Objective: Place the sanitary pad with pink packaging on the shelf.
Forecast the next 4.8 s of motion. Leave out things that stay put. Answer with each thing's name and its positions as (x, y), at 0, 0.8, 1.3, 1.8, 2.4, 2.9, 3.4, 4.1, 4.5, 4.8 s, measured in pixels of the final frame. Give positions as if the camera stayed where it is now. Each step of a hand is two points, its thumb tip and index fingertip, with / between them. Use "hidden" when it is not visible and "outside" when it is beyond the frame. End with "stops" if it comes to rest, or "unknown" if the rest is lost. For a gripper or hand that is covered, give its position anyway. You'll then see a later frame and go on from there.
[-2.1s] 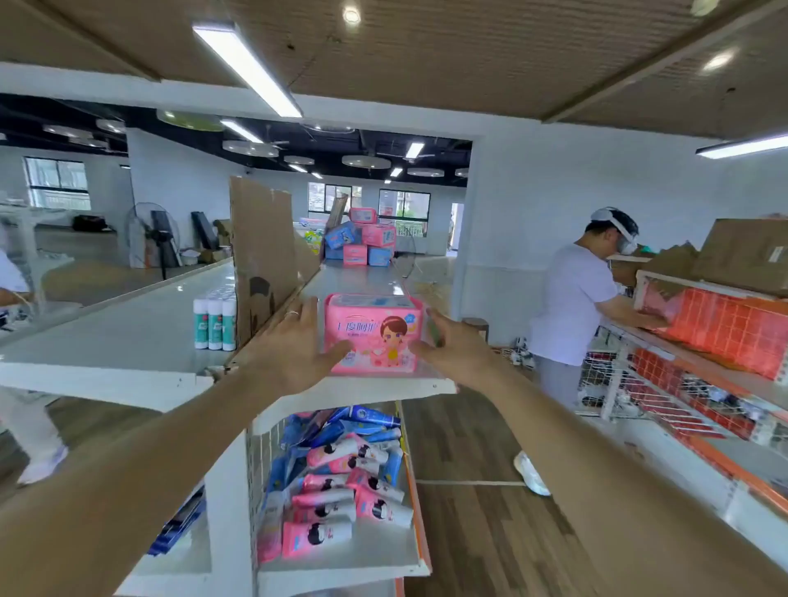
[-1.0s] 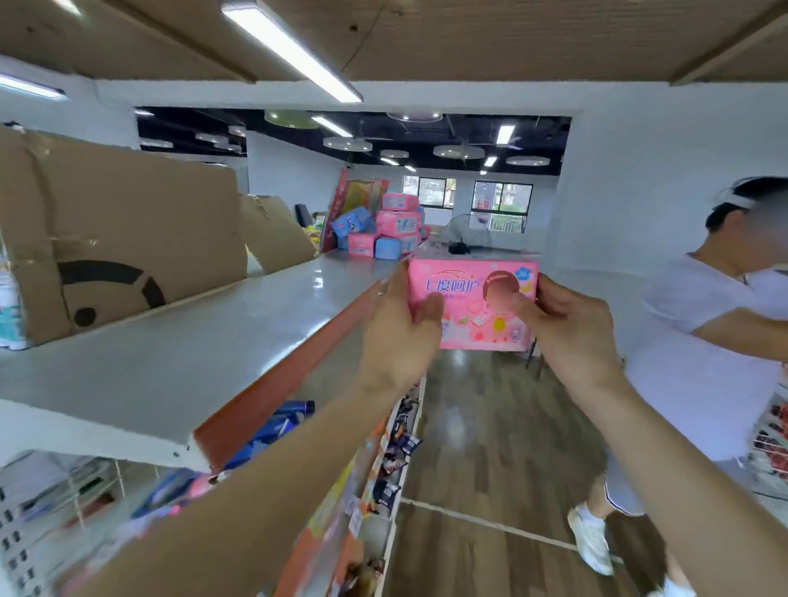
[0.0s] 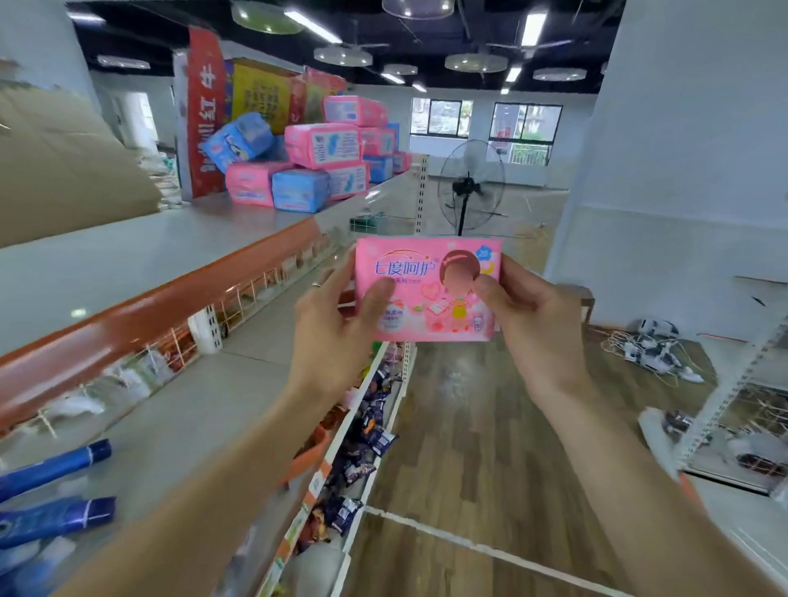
pink sanitary pad pack: (427, 289) (489, 244) (447, 226) (448, 221) (441, 219) (403, 222) (382, 232) (366, 242) (356, 240) (349, 239)
left hand: (387, 279)/(383, 256) (482, 246)/(462, 233) (441, 226)/(431, 216) (441, 226)/(434, 222) (440, 222)/(428, 219) (400, 231)/(390, 221) (379, 242)/(373, 231) (368, 248)/(355, 242) (357, 245)/(345, 242) (350, 246)/(339, 242)
right hand: (484, 282)/(471, 263) (511, 245)/(509, 227) (465, 229)/(465, 216) (464, 217)/(460, 209) (452, 216)/(445, 209) (412, 225)/(407, 212) (392, 235)/(386, 224) (375, 240)/(368, 233) (365, 238)/(358, 233) (360, 237)/(355, 233)

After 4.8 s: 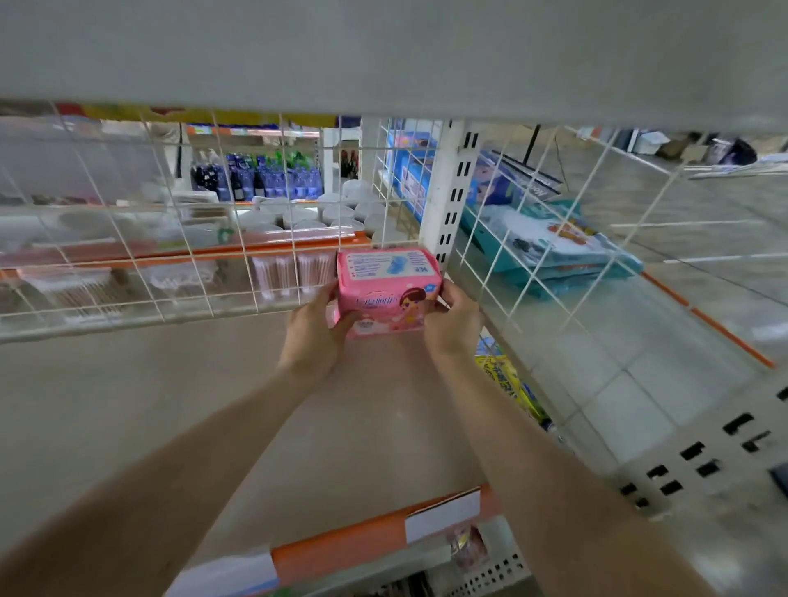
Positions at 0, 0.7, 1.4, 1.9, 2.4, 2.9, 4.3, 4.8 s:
left hand: (358, 314)/(341, 284) (354, 324)/(326, 276) (320, 443)/(324, 346) outside/(308, 458) unknown
right hand: (430, 302)/(425, 283) (420, 300)/(439, 279) (381, 388)/(419, 321) outside/(498, 395) unknown

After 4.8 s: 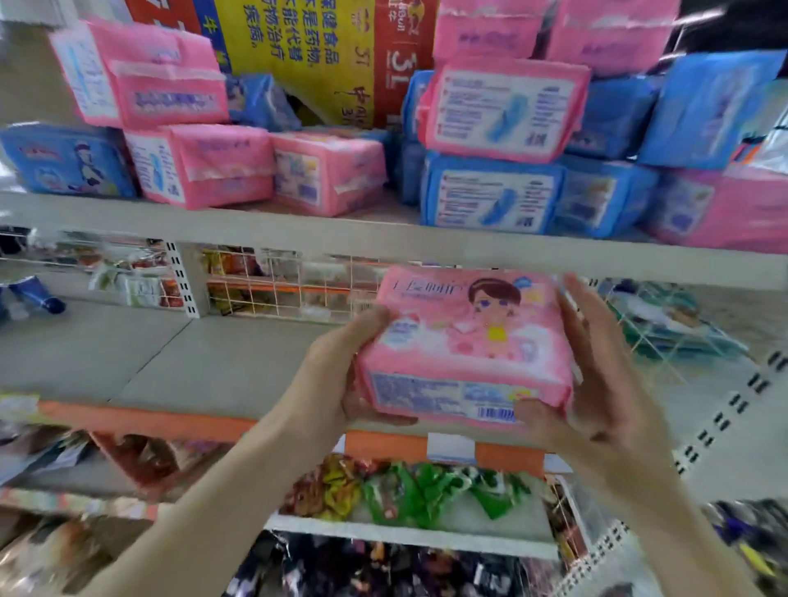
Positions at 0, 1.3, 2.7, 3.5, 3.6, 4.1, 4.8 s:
pink sanitary pad pack: (468, 347) (581, 488) (519, 480) (457, 380) (452, 374) (464, 347) (474, 329)
left hand: (400, 318)/(417, 328) (544, 528)/(525, 455) (523, 489)/(490, 475) (442, 391)/(431, 382) (436, 385)/(428, 375) (448, 355)/(441, 336) (453, 335)/(449, 320)
right hand: (513, 400)/(565, 288) (659, 547)/(667, 484) (555, 497)/(567, 471) (479, 396)/(489, 382) (470, 391)/(483, 373) (486, 354)/(497, 343) (494, 337)/(530, 330)

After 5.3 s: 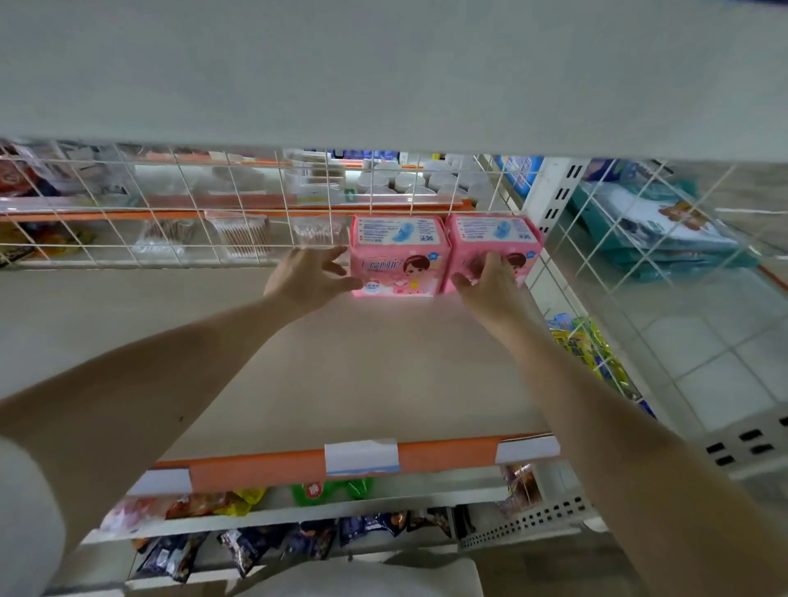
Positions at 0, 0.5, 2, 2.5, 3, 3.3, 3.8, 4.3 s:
left hand: (365, 278)/(350, 246) (367, 339)/(362, 279) unknown
right hand: (451, 272)/(470, 261) (433, 319)/(452, 291) outside/(540, 510) unknown

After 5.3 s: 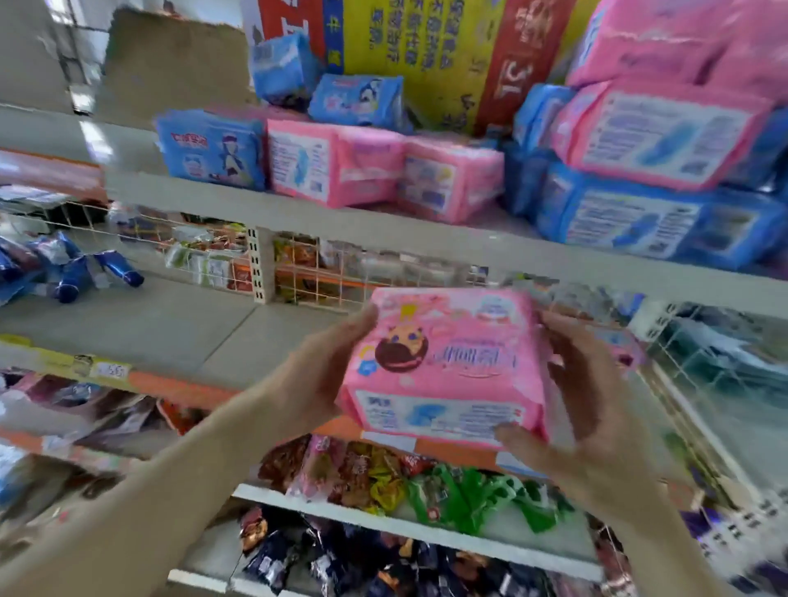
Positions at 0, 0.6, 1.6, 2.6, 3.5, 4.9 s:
pink sanitary pad pack: (446, 366) (606, 510) (608, 521) (606, 529) (583, 401) (622, 378)
left hand: (399, 327)/(431, 348) (586, 481)/(562, 458) outside/(604, 536) (546, 481)/(546, 501) (559, 411)/(562, 395) (607, 388)/(594, 379)
right hand: (503, 442)/(539, 331) (701, 571)/(689, 484) outside/(659, 544) (681, 527)/(645, 547) (621, 408)/(612, 400) (644, 397)/(646, 381)

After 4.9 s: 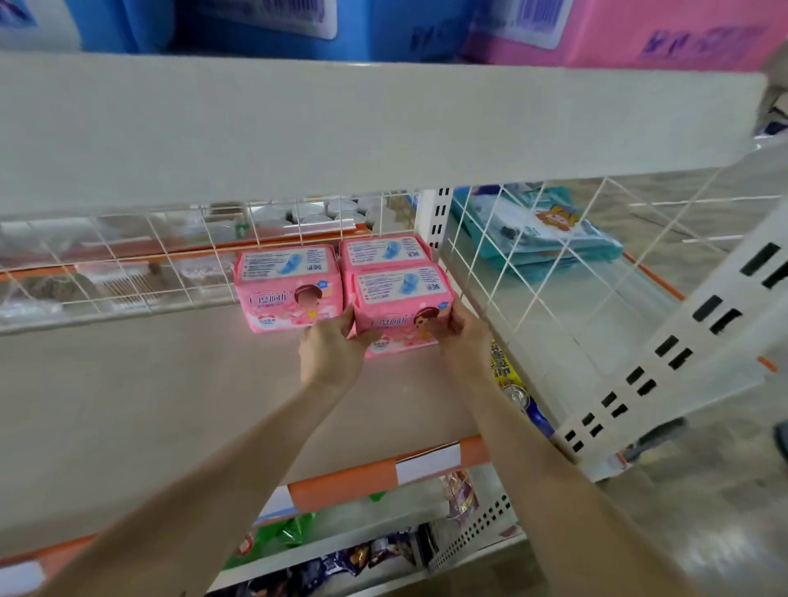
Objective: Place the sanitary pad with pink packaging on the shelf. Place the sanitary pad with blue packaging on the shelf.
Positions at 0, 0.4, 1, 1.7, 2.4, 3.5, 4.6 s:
left hand: (380, 328)/(367, 318) (380, 324)/(366, 314) (361, 333)/(343, 310) (352, 438)/(329, 357) unknown
right hand: (430, 321)/(430, 299) (431, 317)/(428, 297) (415, 320)/(443, 283) (404, 431)/(436, 334) unknown

